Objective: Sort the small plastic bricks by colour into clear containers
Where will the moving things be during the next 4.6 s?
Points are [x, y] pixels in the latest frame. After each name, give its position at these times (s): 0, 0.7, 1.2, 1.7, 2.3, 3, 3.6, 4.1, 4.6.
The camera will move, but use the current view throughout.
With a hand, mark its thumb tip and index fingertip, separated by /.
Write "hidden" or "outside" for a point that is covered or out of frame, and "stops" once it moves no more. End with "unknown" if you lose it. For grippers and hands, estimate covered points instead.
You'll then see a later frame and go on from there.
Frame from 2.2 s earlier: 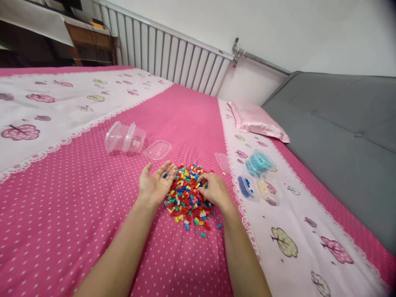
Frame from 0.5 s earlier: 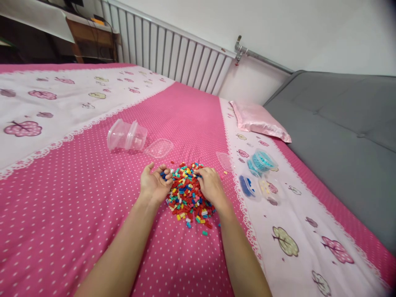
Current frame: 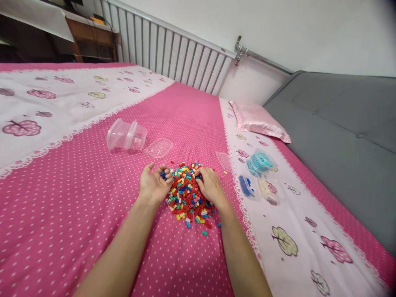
pile of multicoloured plastic bricks: [189, 195] [189, 195] [189, 195] [189, 195] [189, 195] [189, 195] [189, 195] [189, 195] [194, 189]
handful of dark blue bricks: [163, 175] [166, 175] [165, 175] [166, 175] [176, 177] [171, 175] [162, 174] [163, 174] [155, 172]
left hand: [156, 165]/[162, 167] [159, 164]/[165, 166] [159, 165]/[165, 166] [160, 164]/[166, 167] [170, 166]/[180, 165] [163, 163]/[174, 162] [160, 166]/[161, 167] [165, 165]/[163, 168] [157, 163]/[156, 166]
right hand: [198, 180]/[195, 177] [201, 175]/[197, 171] [199, 180]/[197, 177] [201, 179]/[198, 176] [194, 170]/[188, 162] [195, 174]/[190, 172] [220, 169]/[214, 164] [212, 180]/[210, 172] [172, 185]/[180, 169]

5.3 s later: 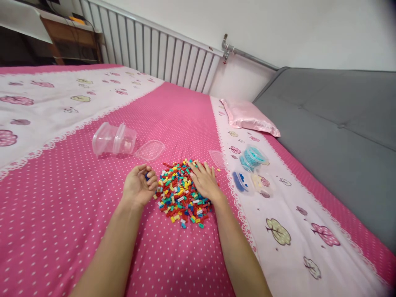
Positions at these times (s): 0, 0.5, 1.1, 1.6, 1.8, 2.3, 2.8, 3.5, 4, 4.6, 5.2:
pile of multicoloured plastic bricks: [183, 193] [186, 192] [192, 188] [187, 191] [186, 190] [192, 191] stops
handful of dark blue bricks: [147, 177] [146, 176] [147, 176] [146, 176] [134, 183] hidden hidden hidden hidden [174, 167] [185, 178]
small teal brick: [219, 222] [219, 222] [219, 222] [219, 222] [219, 222] [219, 222] [225, 220] [226, 220] [218, 199] hidden hidden
left hand: [149, 168]/[146, 170] [148, 168]/[146, 170] [148, 167]/[146, 169] [147, 167]/[146, 170] [135, 172]/[136, 179] [72, 279]/outside [76, 276]/outside [79, 275]/outside [108, 230]/[85, 257] [172, 162]/[175, 158] [178, 167]/[190, 162]
right hand: [192, 174]/[190, 163] [181, 179]/[183, 165] [156, 198]/[159, 177] [171, 195]/[172, 177] [182, 200]/[184, 180] [232, 232]/[233, 217] [229, 224]/[224, 217] [229, 224]/[225, 217] [222, 203]/[218, 194] [221, 189]/[219, 185] [195, 173]/[192, 164]

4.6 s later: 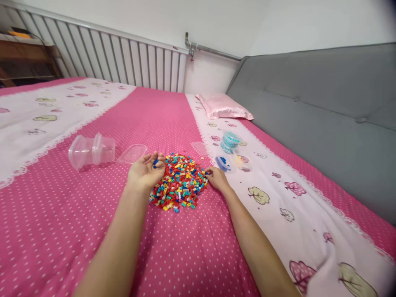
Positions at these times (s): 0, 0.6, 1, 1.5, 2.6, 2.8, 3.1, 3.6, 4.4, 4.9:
handful of dark blue bricks: [155, 163] [169, 172] [159, 173] [156, 171] [156, 172] [156, 172] [157, 172] [160, 172] [144, 177] [140, 178]
left hand: [152, 159]/[153, 155] [160, 164]/[170, 157] [153, 166]/[159, 159] [149, 166]/[156, 159] [150, 165]/[157, 159] [151, 166]/[156, 159] [151, 166]/[157, 159] [155, 166]/[161, 159] [143, 168]/[142, 170] [138, 167]/[138, 172]
right hand: [207, 176]/[204, 173] [174, 163]/[169, 157] [199, 167]/[193, 164] [199, 174]/[195, 173] [197, 176]/[193, 175] [197, 176]/[191, 173] [197, 175]/[192, 172] [196, 168]/[194, 165] [181, 173]/[176, 169] [201, 167]/[197, 163]

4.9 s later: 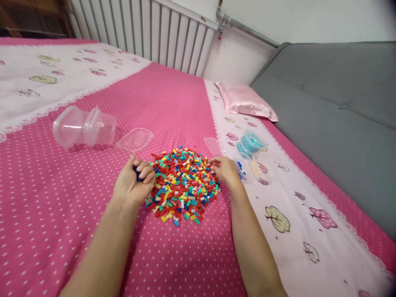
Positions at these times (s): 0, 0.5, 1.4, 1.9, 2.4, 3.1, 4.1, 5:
handful of dark blue bricks: [137, 172] [136, 168] [152, 170] [155, 175] [145, 173] [144, 173] [161, 177] [145, 173]
left hand: [137, 157]/[135, 165] [136, 155]/[135, 163] [154, 160]/[158, 156] [160, 163]/[160, 165] [149, 161]/[146, 165] [146, 159]/[144, 167] [164, 164]/[166, 167] [148, 158]/[146, 167]
right hand: [212, 167]/[208, 163] [222, 168]/[215, 159] [208, 162]/[204, 160] [192, 164]/[186, 156] [215, 167]/[207, 168] [195, 161]/[189, 150] [211, 155]/[205, 146] [212, 170]/[206, 166]

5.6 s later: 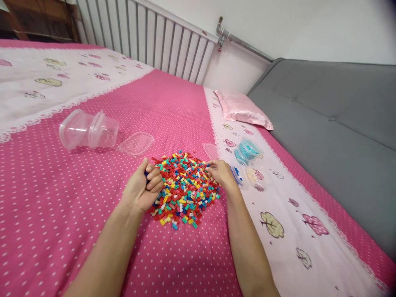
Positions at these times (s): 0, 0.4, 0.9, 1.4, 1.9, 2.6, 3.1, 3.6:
handful of dark blue bricks: [147, 176] [147, 176] [172, 184] [167, 180] [169, 186] [245, 171] [242, 173] [238, 176]
left hand: [150, 161]/[149, 170] [151, 162]/[150, 170] [171, 171]/[180, 168] [148, 165]/[169, 159] [139, 184]/[155, 150] [115, 154]/[130, 153] unknown
right hand: [208, 168]/[204, 166] [207, 164]/[203, 162] [187, 166]/[182, 158] [183, 170]/[175, 165] [177, 173]/[168, 173] [269, 159]/[258, 156] [211, 171]/[212, 161] [195, 184]/[192, 164]

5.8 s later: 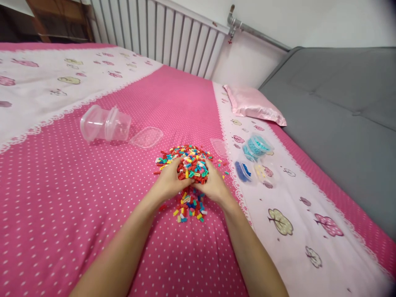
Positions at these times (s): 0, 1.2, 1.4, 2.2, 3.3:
pile of multicoloured plastic bricks: [191, 174] [191, 180] [192, 180] [188, 183] [188, 183]
left hand: [192, 179]/[189, 159] [188, 157]/[184, 150] [190, 155]/[191, 152] [167, 141]/[182, 148] [165, 160]/[167, 157]
right hand: [191, 182]/[196, 158] [204, 156]/[200, 150] unknown

